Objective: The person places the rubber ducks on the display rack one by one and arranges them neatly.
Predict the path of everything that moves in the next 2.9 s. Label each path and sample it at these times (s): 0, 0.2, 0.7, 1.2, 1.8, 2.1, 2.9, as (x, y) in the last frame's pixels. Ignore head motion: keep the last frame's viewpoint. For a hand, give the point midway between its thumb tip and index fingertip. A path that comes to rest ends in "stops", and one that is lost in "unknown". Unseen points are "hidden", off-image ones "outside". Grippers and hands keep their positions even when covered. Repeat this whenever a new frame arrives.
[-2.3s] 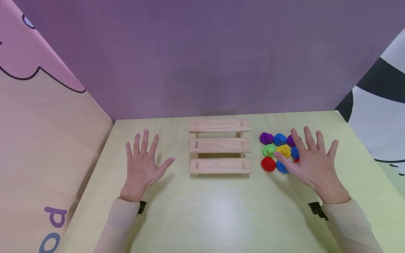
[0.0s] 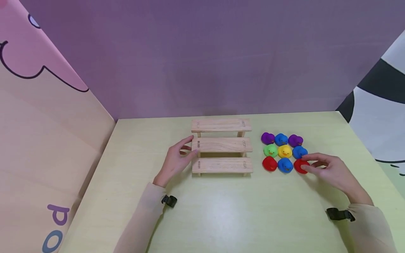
red rubber duck: (301, 167) (301, 166) (301, 166) (300, 163) (295, 156) (290, 153) (273, 142)
right hand: (305, 161) (305, 162) (306, 163) (305, 159) (300, 152) (295, 149) (278, 139)

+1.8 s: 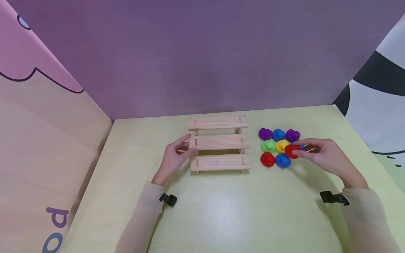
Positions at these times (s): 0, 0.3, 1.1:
red rubber duck: (292, 151) (287, 149) (270, 138)
right hand: (298, 147) (293, 145) (275, 135)

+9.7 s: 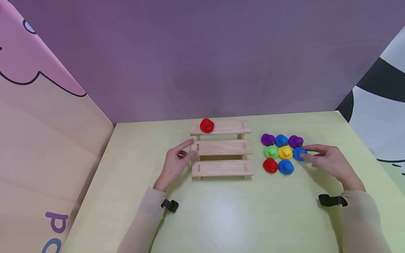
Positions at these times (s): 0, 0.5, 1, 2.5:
blue rubber duck: (300, 154) (301, 151) (296, 145) (260, 128)
right hand: (305, 151) (305, 147) (302, 141) (268, 125)

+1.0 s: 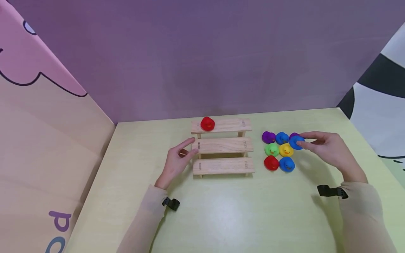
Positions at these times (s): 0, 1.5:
blue rubber duck: (297, 143) (261, 125)
right hand: (302, 138) (269, 122)

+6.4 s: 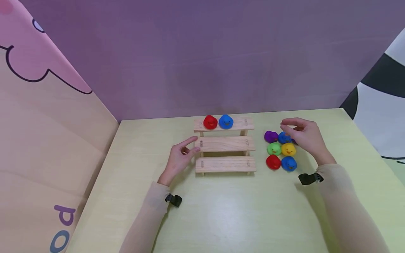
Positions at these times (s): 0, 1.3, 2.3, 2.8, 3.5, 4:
purple rubber duck: hidden (299, 139) (301, 133) (296, 130) (281, 126) (271, 122)
right hand: (286, 124) (305, 136) (307, 129) (304, 126) (290, 122) (279, 119)

